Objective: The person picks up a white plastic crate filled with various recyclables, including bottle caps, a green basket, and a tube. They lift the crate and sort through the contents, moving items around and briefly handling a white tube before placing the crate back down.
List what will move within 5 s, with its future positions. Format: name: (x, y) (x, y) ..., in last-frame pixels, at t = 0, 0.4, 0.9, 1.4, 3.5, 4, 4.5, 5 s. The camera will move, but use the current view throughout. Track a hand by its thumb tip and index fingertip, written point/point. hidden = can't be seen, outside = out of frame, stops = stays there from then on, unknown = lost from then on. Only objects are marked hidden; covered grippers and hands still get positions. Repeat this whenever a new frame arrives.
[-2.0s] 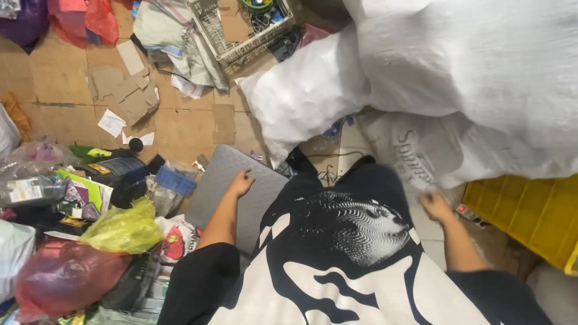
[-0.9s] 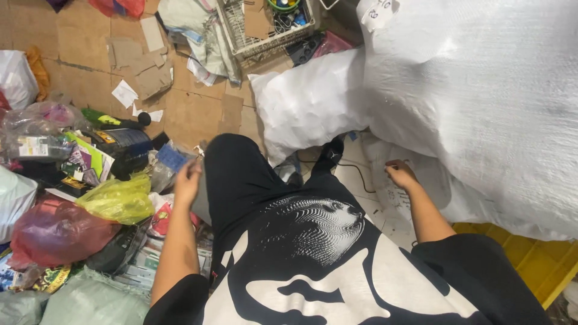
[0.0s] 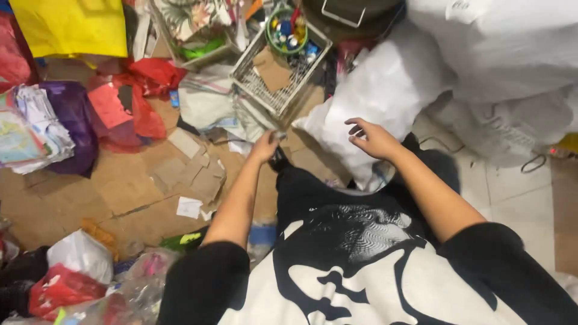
gray metal platform trolley: (408, 267) (408, 267) (408, 267) (408, 267) hidden hidden (430, 236) (430, 236)
left hand: (281, 143)/(278, 133) (241, 169)/(239, 160) (263, 150)/(267, 140) (245, 138)/(252, 131) (313, 181)/(316, 177) (294, 176)/(296, 170) (303, 186)/(307, 179) (273, 170)/(276, 163)
right hand: (356, 143)/(354, 127) (349, 125)/(353, 113) (351, 175)/(353, 166) (329, 201)/(333, 197) unknown

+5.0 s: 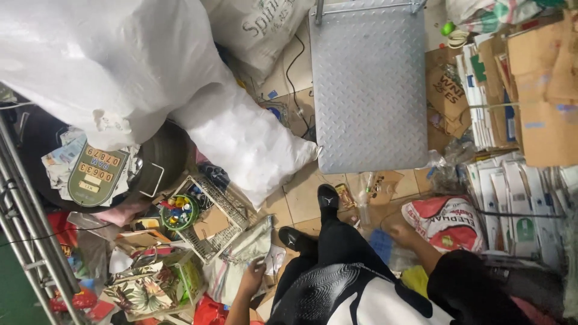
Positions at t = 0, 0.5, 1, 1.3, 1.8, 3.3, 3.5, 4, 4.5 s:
left hand: (265, 263)/(264, 257) (248, 261)/(247, 252) (249, 259)/(249, 249) (237, 270)/(237, 260) (253, 258)/(253, 247) (287, 297)/(288, 299) (287, 300)/(286, 304) (281, 264)/(285, 265) (236, 205)/(228, 207)
right hand: (385, 231)/(388, 231) (335, 225)/(334, 219) (305, 250)/(304, 243) (313, 244)/(311, 236) (340, 227)/(339, 219) (339, 259)/(347, 254) (336, 249)/(344, 245) (265, 203)/(263, 201) (259, 201)/(257, 200)

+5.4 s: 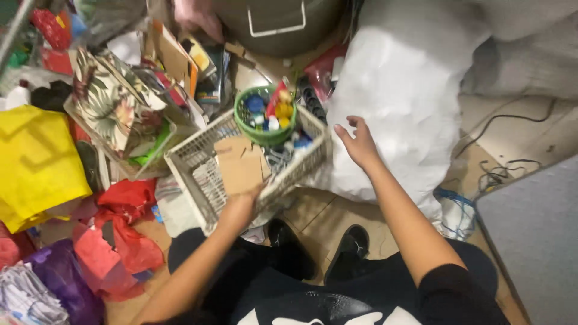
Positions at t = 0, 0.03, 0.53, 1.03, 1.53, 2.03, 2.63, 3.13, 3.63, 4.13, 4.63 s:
white plastic crate: (246, 164) (244, 168) (267, 188) (445, 167) (512, 147) (521, 75) outside outside (487, 172) (482, 94) outside
left hand: (252, 198)/(261, 182) (249, 206)/(260, 190) (244, 282)/(267, 261) outside (222, 181)/(189, 122) (241, 105)/(251, 97) (258, 76)/(276, 38) (273, 62)/(297, 30) (299, 154)/(310, 134) (326, 109)/(328, 97) (368, 87)/(367, 60)
right hand: (335, 133)/(341, 124) (335, 130)/(343, 122) (383, 213)/(376, 205) outside/(575, 266) outside outside outside outside outside outside outside

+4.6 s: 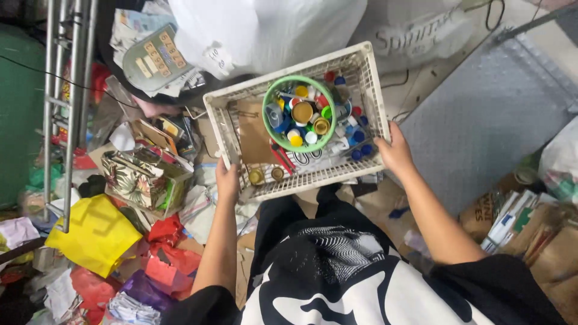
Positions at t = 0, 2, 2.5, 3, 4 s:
white plastic crate: (298, 123) (262, 61) (269, 19) outside outside
left hand: (236, 163)/(233, 151) (158, 12)/outside (166, 11)/(169, 1) (191, 50)/(189, 33) outside

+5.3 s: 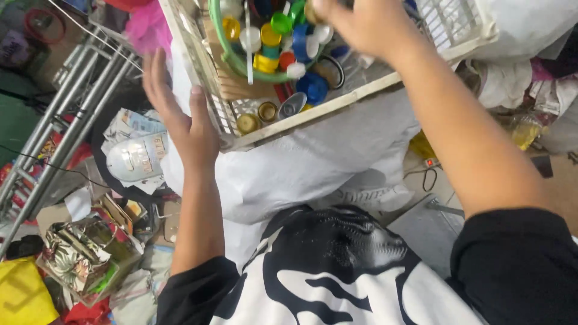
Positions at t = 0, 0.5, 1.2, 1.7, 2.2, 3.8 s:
white plastic crate: (330, 54) (330, 54) (330, 54) (338, 55) (332, 72) (332, 72)
small green basket: hidden (271, 19) (226, 20) (211, 12) (192, 15) (301, 23)
large green cap: hidden hidden (298, 52) (298, 52) (292, 58) (294, 26)
white tube: hidden hidden (308, 1) (308, 1) hidden (440, 34)
left hand: (199, 88)/(168, 52) (240, 44)/(221, 10) (212, 41)/(192, 20) (195, 16)/outside (157, 14)/(135, 7) (235, 15)/outside

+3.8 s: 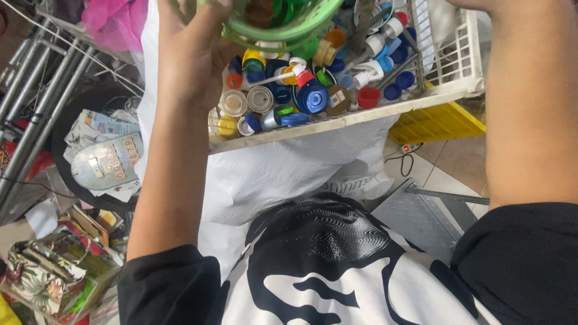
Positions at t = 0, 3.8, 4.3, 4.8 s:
small green basket: (280, 14) (252, 26) (247, 17) (256, 18)
left hand: (221, 2)/outside (203, 36)/outside (198, 31)/outside (207, 33)/outside
right hand: (402, 6)/(414, 2) (398, 71)/(397, 43) unknown

